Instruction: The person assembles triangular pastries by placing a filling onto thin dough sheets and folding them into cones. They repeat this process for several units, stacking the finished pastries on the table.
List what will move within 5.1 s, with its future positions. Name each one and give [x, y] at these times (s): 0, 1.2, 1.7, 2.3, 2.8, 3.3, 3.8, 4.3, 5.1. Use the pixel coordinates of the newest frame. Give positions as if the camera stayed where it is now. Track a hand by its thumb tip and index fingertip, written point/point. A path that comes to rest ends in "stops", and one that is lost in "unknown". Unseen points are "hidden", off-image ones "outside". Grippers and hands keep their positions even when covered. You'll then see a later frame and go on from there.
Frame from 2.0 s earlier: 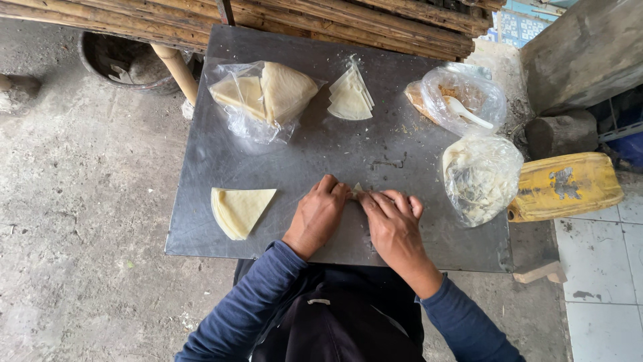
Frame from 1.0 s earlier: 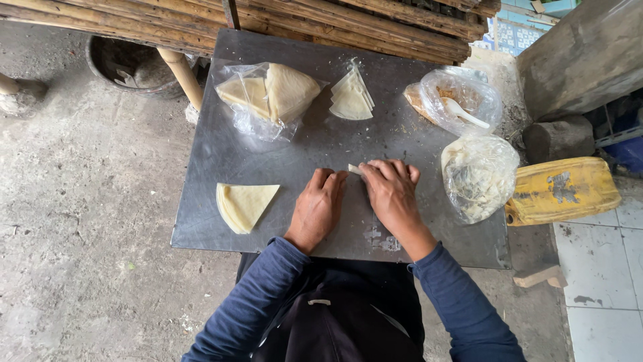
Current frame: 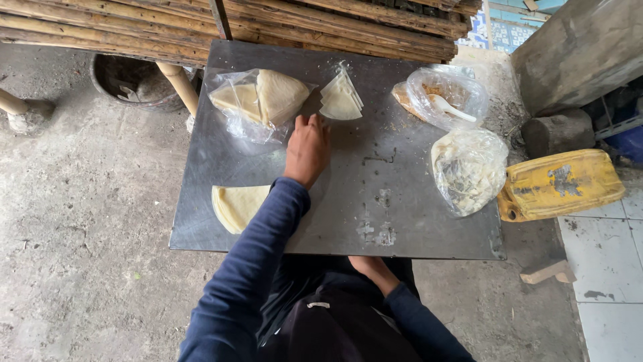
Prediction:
thin triangular pastry wrapper: [339, 100] [388, 94] [346, 163] [345, 174] stops
white plastic spoon: [452, 110] [452, 110] [442, 104] [448, 109] [402, 146] [360, 172] [358, 174] [366, 170] [447, 115]
left hand: [326, 128]/[319, 120] [367, 86]/[362, 84] [330, 169]/[327, 165] [331, 180]/[325, 174] [327, 178]/[322, 171] stops
right hand: [346, 239]/[345, 230] [448, 189]/[445, 179] [453, 113]/[455, 114] [459, 117]/[457, 119] [417, 156]/[412, 154] [376, 177]/[374, 171] [377, 179]/[373, 170] [381, 172]/[380, 171] [398, 168]/[396, 154]

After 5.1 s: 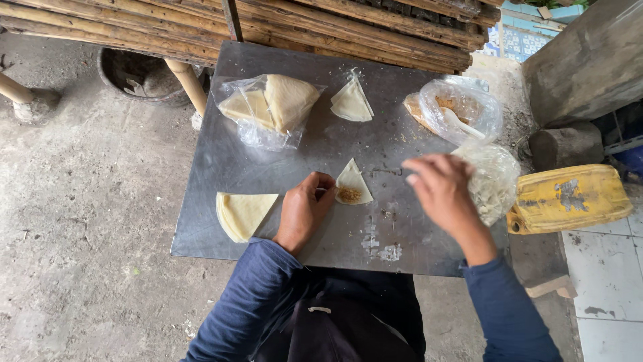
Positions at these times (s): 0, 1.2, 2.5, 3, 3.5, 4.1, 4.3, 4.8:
left hand: [334, 189]/[330, 182] [345, 196]/[343, 188] [348, 201]/[349, 192] [348, 208]/[350, 197] [349, 192]/[350, 188] [349, 200]/[350, 188] [347, 197]/[349, 188] [348, 194]/[346, 187]
right hand: [409, 181]/[407, 167] [359, 201]/[358, 193] [356, 209]/[358, 196] [362, 205]/[360, 201] [362, 198]/[363, 194] [358, 203]/[359, 197] [357, 201]/[362, 191] [355, 199]/[358, 190]

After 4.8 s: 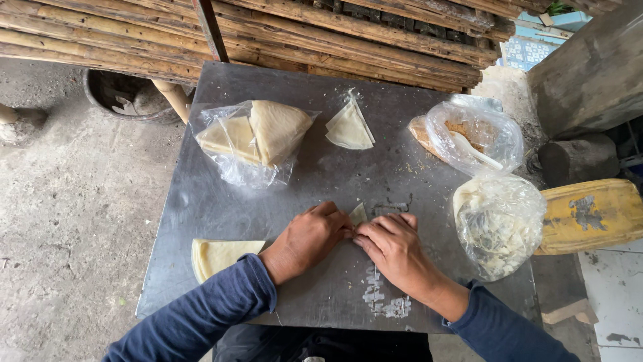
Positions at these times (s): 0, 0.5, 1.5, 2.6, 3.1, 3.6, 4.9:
thin triangular pastry wrapper: [357, 220] [354, 219] [354, 217] [356, 206] [367, 209] outside hidden
left hand: [348, 234]/[345, 225] [349, 225]/[343, 218] [349, 218]/[343, 209] [347, 212]/[349, 200] [345, 208]/[350, 191] [337, 191]/[343, 179] [322, 175]/[322, 162]
right hand: [356, 241]/[359, 231] [356, 236]/[357, 228] [356, 227]/[357, 219] [360, 224]/[360, 197] [368, 217]/[369, 204] outside/[338, 360] [359, 125]/[361, 124]

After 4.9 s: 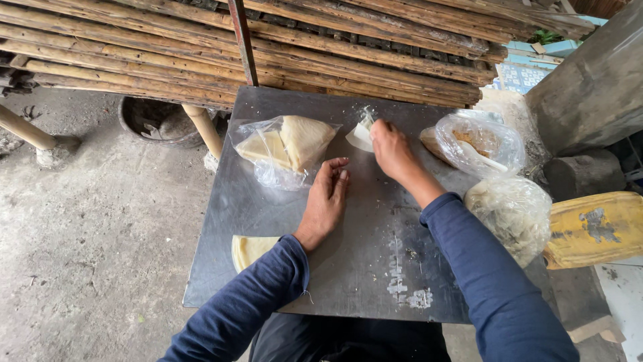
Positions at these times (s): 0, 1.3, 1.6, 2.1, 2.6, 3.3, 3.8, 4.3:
thin triangular pastry wrapper: [363, 135] [380, 213] stops
white plastic spoon: [482, 158] [482, 158] [483, 153] [474, 156] [490, 146] [392, 215] [392, 215] [480, 154]
left hand: [345, 174]/[345, 164] [370, 215]/[360, 198] [370, 218]/[361, 200] [364, 215]/[358, 199] [362, 214]/[356, 200] [359, 215]/[357, 203] [359, 214]/[356, 202] [363, 210]/[362, 201]
right hand: [374, 135]/[376, 134] [392, 224]/[390, 211] [492, 154]/[497, 152] [482, 162]/[483, 164] [502, 152]/[499, 157] [406, 226]/[407, 219] [408, 227]/[411, 220] [469, 176]/[472, 154]

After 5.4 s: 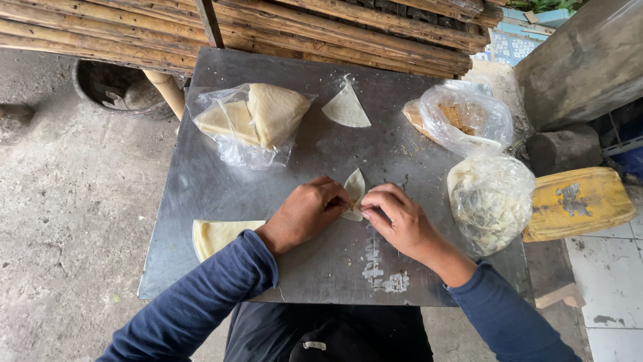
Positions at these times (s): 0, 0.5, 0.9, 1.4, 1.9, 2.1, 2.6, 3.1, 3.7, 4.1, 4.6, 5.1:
thin triangular pastry wrapper: [354, 195] [354, 189] [354, 187] [355, 193] [357, 190] [355, 190] [353, 190] [352, 185] [353, 182] [355, 192] [355, 184] [359, 182]
stack of yellowish triangular dough sheets: [221, 236] [221, 236] [221, 236] [221, 236] [221, 236] [221, 236] [221, 236] [221, 236] [221, 236] [221, 236] [221, 236] [219, 219]
left hand: [342, 206]/[345, 200] [345, 220]/[350, 204] [346, 215]/[349, 202] [354, 207]/[348, 196] [351, 210]/[349, 199] [349, 205]/[345, 198] [347, 197]/[342, 191] [344, 190]/[340, 182] [346, 189]/[342, 179] [344, 195]/[346, 184] [330, 162]/[326, 149] [324, 105]/[320, 96]
right hand: [364, 212]/[366, 203] [358, 226]/[355, 211] [357, 220]/[358, 206] [365, 205]/[363, 197] [360, 208]/[361, 203] [357, 213]/[361, 201] [358, 205]/[359, 196] [359, 196]/[361, 190] [360, 186]/[359, 178] [362, 196]/[361, 186] [359, 199]/[358, 171] [358, 190]/[364, 181]

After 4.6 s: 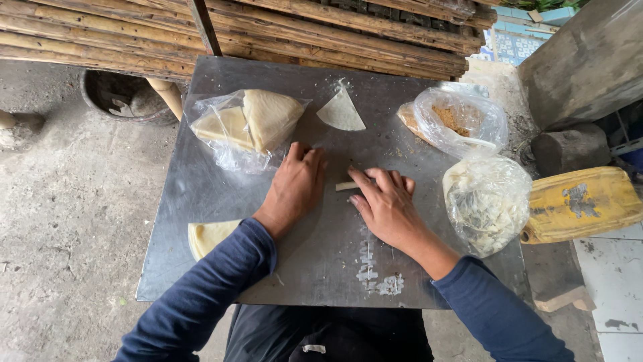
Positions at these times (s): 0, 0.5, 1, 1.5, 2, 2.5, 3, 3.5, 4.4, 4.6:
thin triangular pastry wrapper: [349, 185] [352, 183] [355, 337] hidden hidden hidden hidden hidden hidden hidden
thin triangular pastry wrapper: [341, 112] [341, 112] [361, 110] [380, 199] [352, 218] [355, 218] [353, 216] stops
white plastic spoon: [470, 142] [470, 142] [470, 142] [470, 142] [470, 142] [457, 129] [461, 124] [475, 127] [364, 219] [361, 220]
stack of yellowish triangular dough sheets: [211, 237] [217, 224] [223, 232] stops
left hand: [324, 165]/[320, 152] [318, 109]/[314, 100] [351, 71]/[348, 73] [360, 176]/[355, 172] [334, 214]/[325, 204] [339, 216]/[333, 206] [337, 213]/[331, 205] [333, 213]/[325, 203] stops
right hand: [353, 200]/[351, 172] [352, 192]/[357, 183] [355, 341]/[360, 335] [344, 297]/[345, 286] [490, 201]/[491, 188] [476, 142]/[478, 140] [474, 134]/[476, 132] [489, 139]/[490, 143] [388, 234]/[384, 228] [387, 234]/[384, 228]

